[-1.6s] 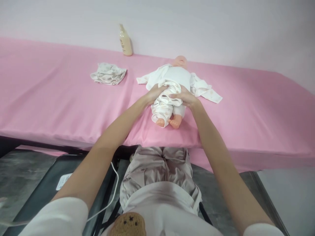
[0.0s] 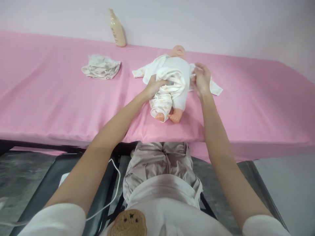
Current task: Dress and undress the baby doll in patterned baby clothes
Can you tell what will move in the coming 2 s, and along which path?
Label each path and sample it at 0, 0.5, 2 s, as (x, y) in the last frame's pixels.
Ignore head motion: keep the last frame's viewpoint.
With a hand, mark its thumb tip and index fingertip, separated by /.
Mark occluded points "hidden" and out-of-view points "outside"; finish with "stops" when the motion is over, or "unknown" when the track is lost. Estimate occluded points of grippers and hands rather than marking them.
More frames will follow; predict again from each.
left hand: (169, 82)/(168, 78) (169, 82)/(168, 78) (170, 89)/(169, 82)
right hand: (193, 69)/(194, 66) (191, 82)/(189, 84) unknown

